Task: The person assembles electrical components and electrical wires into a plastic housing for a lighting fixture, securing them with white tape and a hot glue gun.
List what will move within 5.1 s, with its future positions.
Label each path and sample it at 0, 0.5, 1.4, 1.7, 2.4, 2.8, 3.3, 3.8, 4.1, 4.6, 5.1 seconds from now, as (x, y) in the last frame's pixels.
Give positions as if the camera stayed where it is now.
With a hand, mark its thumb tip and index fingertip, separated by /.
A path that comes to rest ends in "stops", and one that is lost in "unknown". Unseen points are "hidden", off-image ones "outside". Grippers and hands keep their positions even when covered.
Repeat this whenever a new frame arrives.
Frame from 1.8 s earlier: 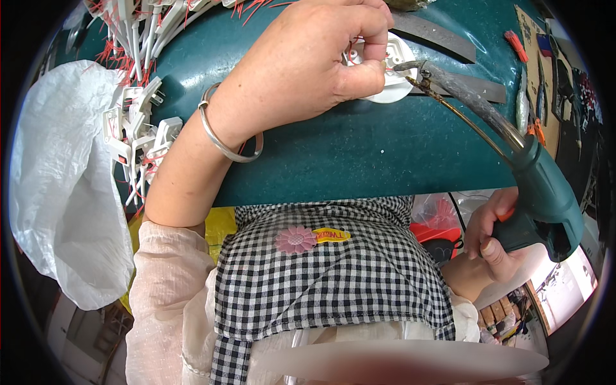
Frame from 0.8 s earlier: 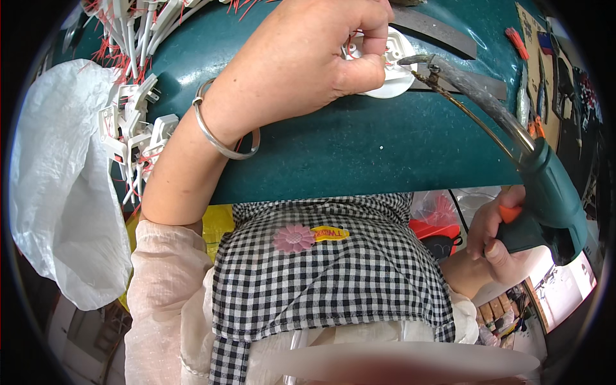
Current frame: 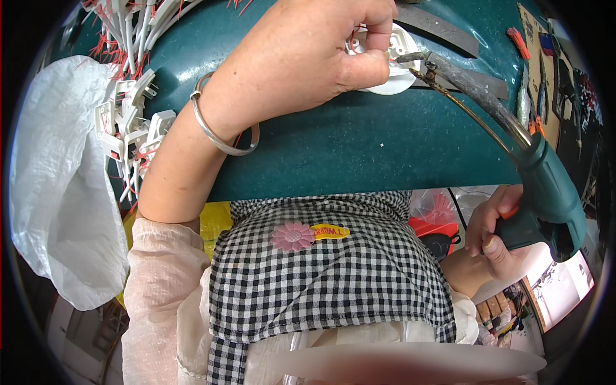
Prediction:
green soldering gun with orange trigger: (544, 181) (542, 185) (563, 190) (580, 183) hidden hidden (542, 54) (487, 2) outside outside outside
white plug and switch assembly with red wires: (384, 51) (384, 51) (390, 48) (391, 47) (378, 52) (380, 55) (206, 64) (113, 104) (103, 118) hidden hidden
white square plug base: hidden hidden hidden hidden hidden outside (428, 68) (401, 62) (386, 49) (400, 47) (392, 55)
right hand: (491, 240)/(507, 194) (488, 243)/(507, 204) (507, 257)/(528, 179) (527, 243)/(550, 158) unknown

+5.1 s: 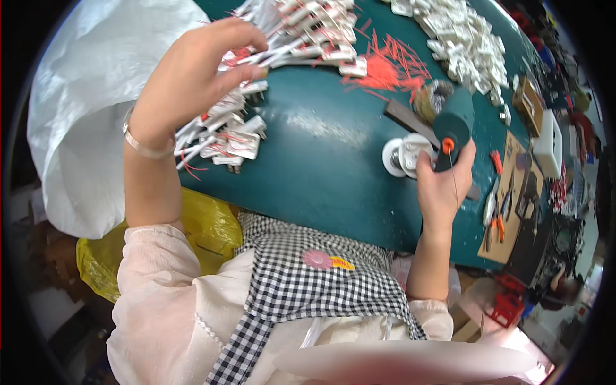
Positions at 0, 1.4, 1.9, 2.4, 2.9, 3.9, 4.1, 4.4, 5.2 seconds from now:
green soldering gun with orange trigger: (452, 125) (512, 155) (517, 175) (503, 171) (485, 186) (506, 229) (508, 224) stops
white switch housing with stem and red wires: hidden (422, 164) (410, 186) (383, 161) (403, 157) (403, 155) (405, 155) (404, 155) (412, 154)
left hand: (253, 70)/(259, 45) (425, 191)/(446, 158) (414, 204)/(427, 184) (407, 168)/(412, 166) (412, 151)/(416, 148) (410, 152)/(413, 149) (412, 150)/(414, 150) (421, 140)/(419, 140) (425, 145)/(430, 146)
right hand: (426, 152)/(458, 131) (446, 169)/(489, 140) (443, 191)/(489, 150) (429, 179)/(472, 151) (422, 192)/(451, 173) (479, 266)/(479, 234) (482, 262)/(480, 232) (483, 261)/(483, 233) (482, 264)/(487, 233)

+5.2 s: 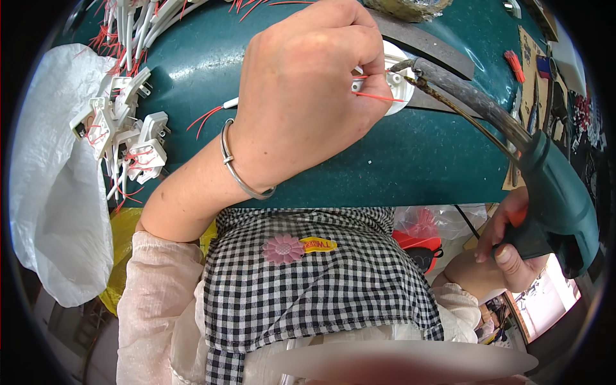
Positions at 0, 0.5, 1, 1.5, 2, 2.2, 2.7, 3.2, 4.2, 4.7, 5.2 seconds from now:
green soldering gun with orange trigger: (553, 188) (561, 187) (560, 181) (559, 182) (557, 188) (557, 185) (563, 187) (550, 133) (500, 56) (497, 60) (555, 168)
white switch housing with stem and red wires: (357, 84) (359, 83) (353, 82) (353, 83) (355, 84) (355, 82) (356, 83) (357, 80) (342, 94) (354, 40) (339, 83)
left hand: (383, 59)/(388, 62) (391, 49)/(395, 53) (386, 42)/(386, 49) (392, 47)/(389, 57) (371, 62)/(382, 55) (365, 59)/(373, 59) (384, 41)/(384, 45) (362, 69)/(364, 65) (358, 78)/(374, 72) (361, 54)/(380, 53) (395, 67)/(396, 71)
right hand: (504, 251)/(515, 189) (511, 252)/(518, 183) (512, 254)/(522, 192) (509, 249)/(515, 207) (503, 254)/(517, 208) (511, 250)/(521, 195) (517, 256)/(527, 177) (452, 155)/(511, 99) (408, 75)/(443, 49) (406, 77)/(433, 58) (506, 220)/(517, 135)

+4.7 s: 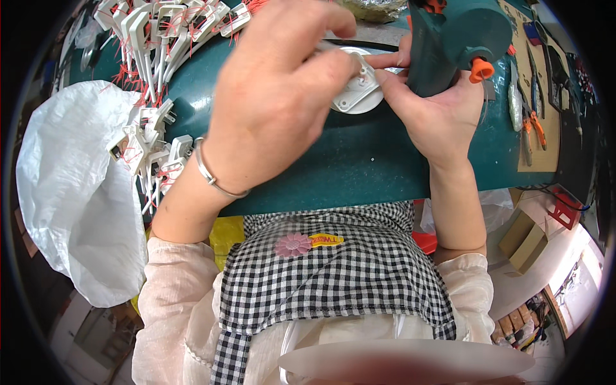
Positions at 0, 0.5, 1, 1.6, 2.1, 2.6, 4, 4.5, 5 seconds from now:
green soldering gun with orange trigger: (460, 34) (548, 124) (535, 181) (533, 174) (532, 177) (537, 171) (539, 172) (540, 174) (553, 175)
white switch housing with stem and red wires: (322, 53) (319, 90) (325, 85) stops
left hand: (332, 62)/(344, 58) (364, 67)/(360, 70) (371, 66)/(362, 71) (369, 69)/(364, 69) (371, 70)/(365, 71) stops
right hand: (385, 74)/(401, 50) (506, 189)/(506, 105) (493, 250)/(495, 184) (490, 237)/(494, 181) (487, 238)/(496, 193) (492, 236)/(501, 192) (492, 233)/(505, 184) (494, 237)/(506, 190) (503, 245)/(512, 175)

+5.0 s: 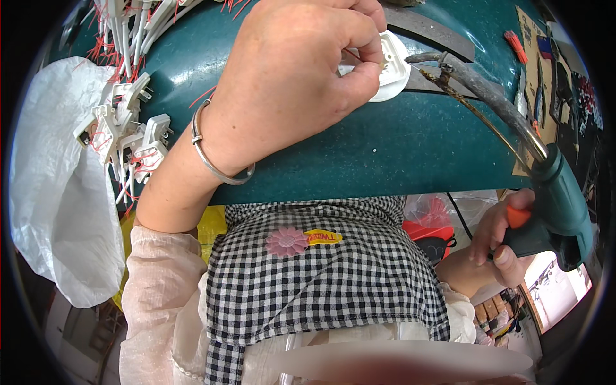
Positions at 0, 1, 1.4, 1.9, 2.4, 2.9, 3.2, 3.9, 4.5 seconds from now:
green soldering gun with orange trigger: (557, 193) (563, 179) (552, 143) (549, 132) (557, 130) (561, 76) (486, 38) (548, 167) (542, 133)
white square plug base: (388, 64) (378, 67) (377, 58) (374, 57) (387, 24) (421, 66) (385, 60) (407, 121) (397, 135)
white switch housing with stem and red wires: (346, 64) (331, 64) (325, 64) (332, 65) (304, 41) (340, 91) (328, 73) (322, 138) (255, 124)
left hand: (403, 60)/(395, 57) (369, 85)/(370, 60) (361, 79)/(356, 57) (359, 74)/(352, 59) (381, 49)/(347, 35) (387, 118)/(369, 31) (360, 114)/(344, 43) (378, 147)/(375, 115) (363, 170)/(389, 176)
right hand: (504, 253)/(516, 184) (510, 233)/(523, 156) (463, 165)/(518, 103) (452, 144)/(514, 95) (445, 134)/(518, 87) (408, 76)/(491, 23) (386, 59)/(442, 26) (402, 155)/(506, 104) (430, 167)/(503, 92)

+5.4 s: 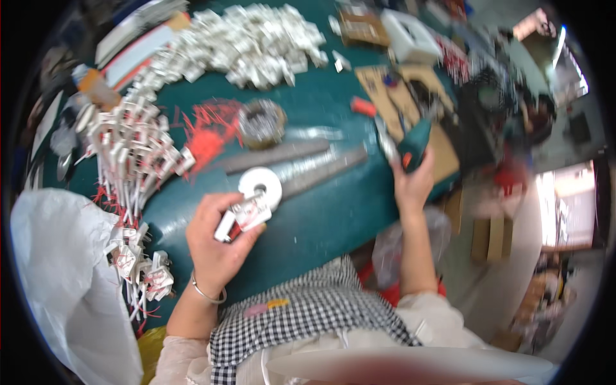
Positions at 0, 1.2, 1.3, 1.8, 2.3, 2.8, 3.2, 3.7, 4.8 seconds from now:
green soldering gun with orange trigger: (416, 142) (402, 168) (397, 166) (388, 175) (368, 136) (436, 150) (435, 140) (385, 78) (277, 125)
white square plug base: (251, 212) (241, 201) (242, 201) (247, 203) (251, 205) (242, 241) hidden hidden hidden
white switch housing with stem and red wires: (227, 227) (223, 215) (224, 215) (232, 217) (231, 218) (225, 263) (112, 246) (116, 247) hidden
knife with plastic-wrapped handle: (387, 142) (299, 212) (298, 212) (293, 212) (304, 201) (385, 144) stops
left hand: (259, 225)/(242, 200) (250, 211)/(229, 187) (250, 212)/(230, 187) (254, 212)/(237, 189) (260, 217)/(241, 192) (240, 254)/(217, 225) (105, 251)/(99, 241) (105, 240)/(110, 232) (254, 204)/(250, 177)
right hand: (401, 158)/(427, 146) (333, 223)/(371, 168) (330, 223)/(367, 169) (322, 229)/(346, 179) (335, 202)/(353, 144) (402, 150)/(426, 137) (403, 146)/(425, 142) (356, 98)/(383, 76) (278, 178)/(267, 127)

